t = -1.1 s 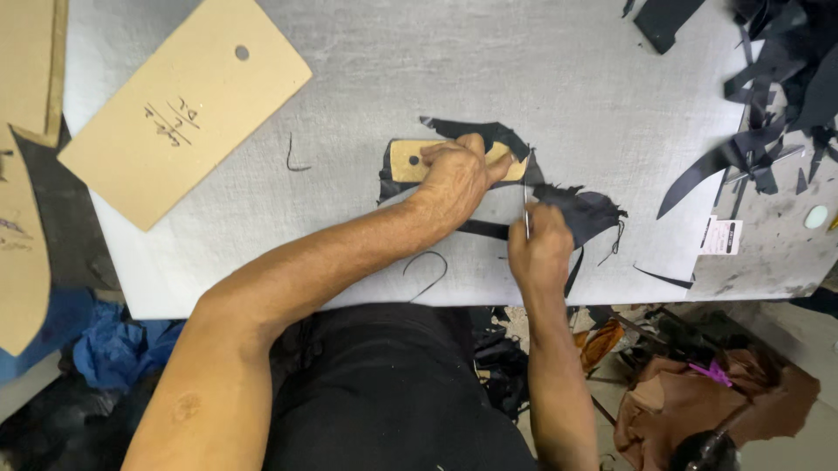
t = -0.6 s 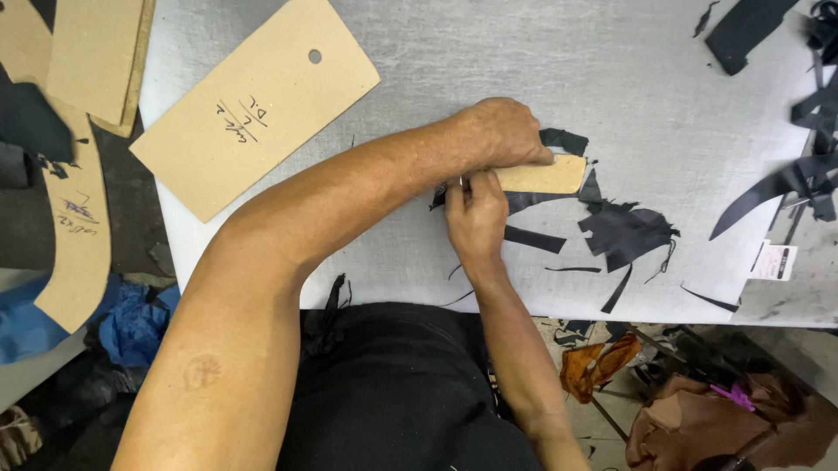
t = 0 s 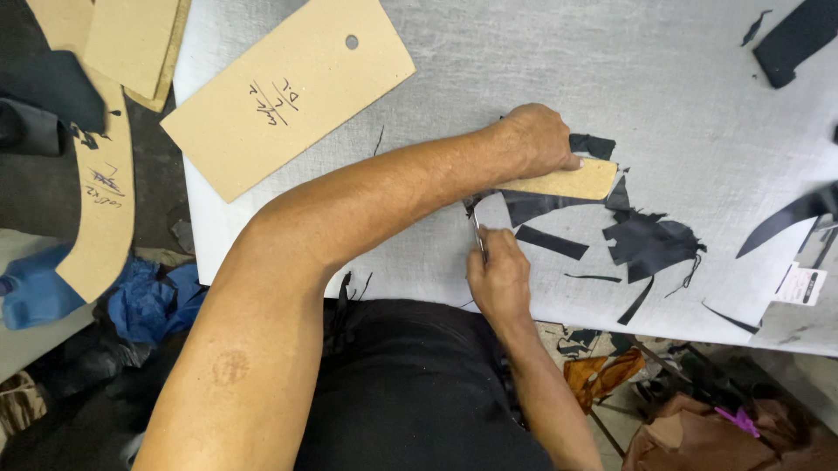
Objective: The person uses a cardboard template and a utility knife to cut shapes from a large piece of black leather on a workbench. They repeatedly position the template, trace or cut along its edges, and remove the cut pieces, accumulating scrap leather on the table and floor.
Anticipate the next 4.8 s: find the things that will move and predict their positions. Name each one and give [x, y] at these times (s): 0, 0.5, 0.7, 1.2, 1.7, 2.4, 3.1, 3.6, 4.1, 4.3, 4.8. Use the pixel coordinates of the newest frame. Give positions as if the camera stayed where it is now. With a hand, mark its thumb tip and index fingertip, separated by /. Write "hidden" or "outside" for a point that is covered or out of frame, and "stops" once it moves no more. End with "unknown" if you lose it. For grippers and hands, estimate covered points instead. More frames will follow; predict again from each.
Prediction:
small narrow cardboard template: [555, 179] [556, 177] [548, 175] [611, 177] outside outside stops
metal utility knife: [478, 235] [520, 209] [652, 212] [765, 253] [776, 261] [801, 268] hidden hidden hidden hidden hidden
ragged black leather scrap: [651, 243] [651, 243] [627, 239] [649, 246] [649, 246] [649, 246] [671, 245] hidden hidden hidden hidden
long curved black leather offcut: [788, 216] [788, 216] [788, 216] [788, 216] [788, 216] [788, 216] outside hidden hidden hidden hidden
template-shaped black leather strip: hidden hidden hidden [578, 145] [721, 57] hidden hidden hidden hidden hidden hidden
left hand: [535, 161]/[567, 168] [514, 164]/[564, 165] [499, 164]/[556, 165] [579, 190]/[569, 168] [745, 43]/[733, 8] [559, 7]/outside [621, 263]/[639, 215] [533, 186]/[543, 152] [566, 359]/[565, 342] [465, 327]/[463, 308] [367, 435]/[363, 429]
right hand: [480, 238]/[482, 220] [531, 208]/[509, 183] [641, 218]/[623, 196] [700, 236]/[710, 231] [681, 246]/[692, 236] [712, 234]/[739, 233] outside [699, 170]/[754, 144] [611, 183]/[661, 140] [503, 333]/[486, 295] [470, 239]/[464, 233]

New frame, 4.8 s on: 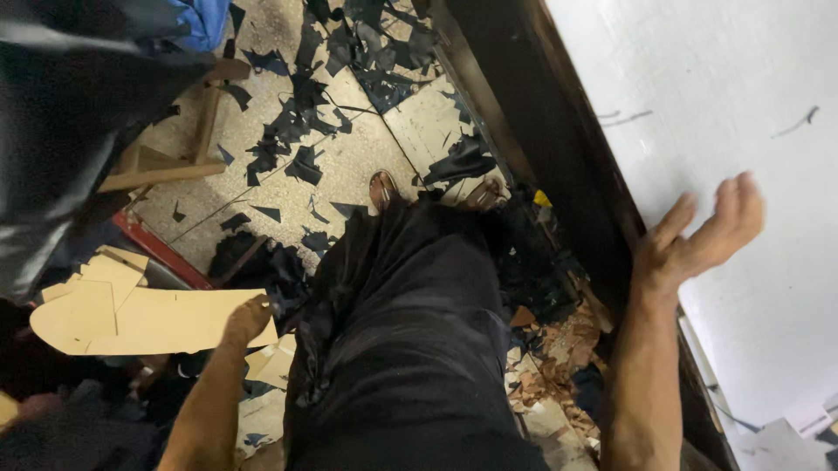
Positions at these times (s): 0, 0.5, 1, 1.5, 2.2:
large black leather piece: [461, 160] [461, 160] [451, 167] [384, 221] [753, 180]
left hand: [288, 297]/[280, 289] [385, 285]/[370, 255] [371, 303]/[354, 278] [386, 259]/[366, 229] [656, 159]/[691, 103]
right hand: [695, 193]/[731, 180] [454, 186]/[463, 167] [451, 156]/[460, 146] [402, 216]/[388, 211] [667, 289]/[687, 275]

